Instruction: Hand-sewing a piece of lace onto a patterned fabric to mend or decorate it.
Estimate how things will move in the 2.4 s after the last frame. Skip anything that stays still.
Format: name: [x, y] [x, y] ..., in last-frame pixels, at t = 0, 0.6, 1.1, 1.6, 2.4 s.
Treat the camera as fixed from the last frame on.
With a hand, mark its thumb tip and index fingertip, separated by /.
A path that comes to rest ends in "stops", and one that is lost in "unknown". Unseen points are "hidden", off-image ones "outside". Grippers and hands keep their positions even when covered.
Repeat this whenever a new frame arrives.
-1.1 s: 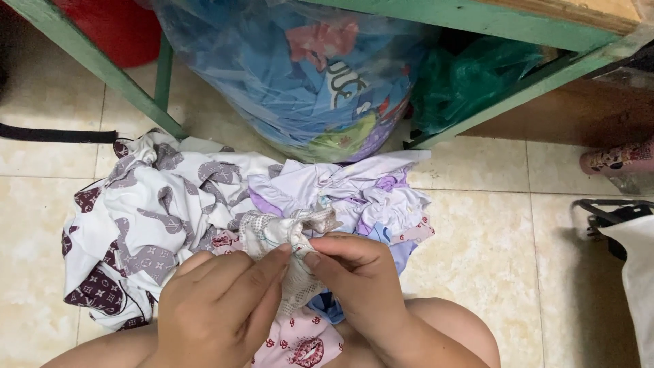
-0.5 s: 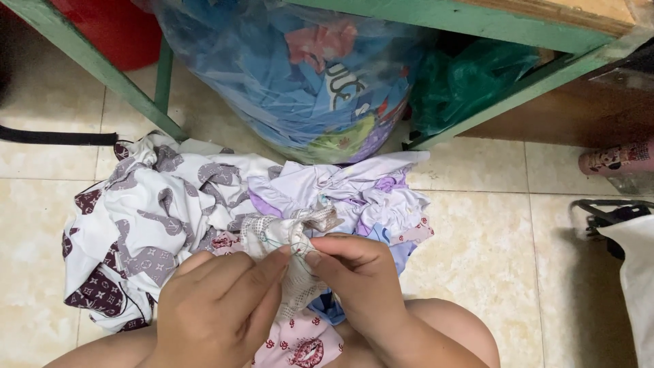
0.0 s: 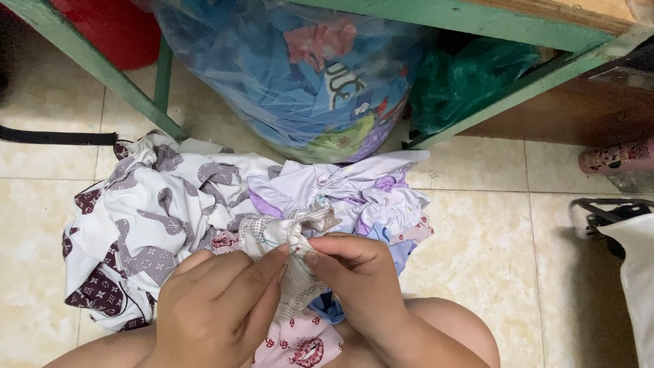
white gathered patterned fabric piece: [290, 251] [288, 252] [269, 263] [287, 255] [294, 242]
left hand: [279, 269]/[285, 245] [277, 259]/[282, 243] [200, 207]/[207, 207] [283, 241]/[281, 236] [290, 253]/[285, 247]
right hand: [308, 257]/[306, 247] [305, 257]/[301, 252] [302, 257]/[296, 248] [401, 144]/[408, 123] outside

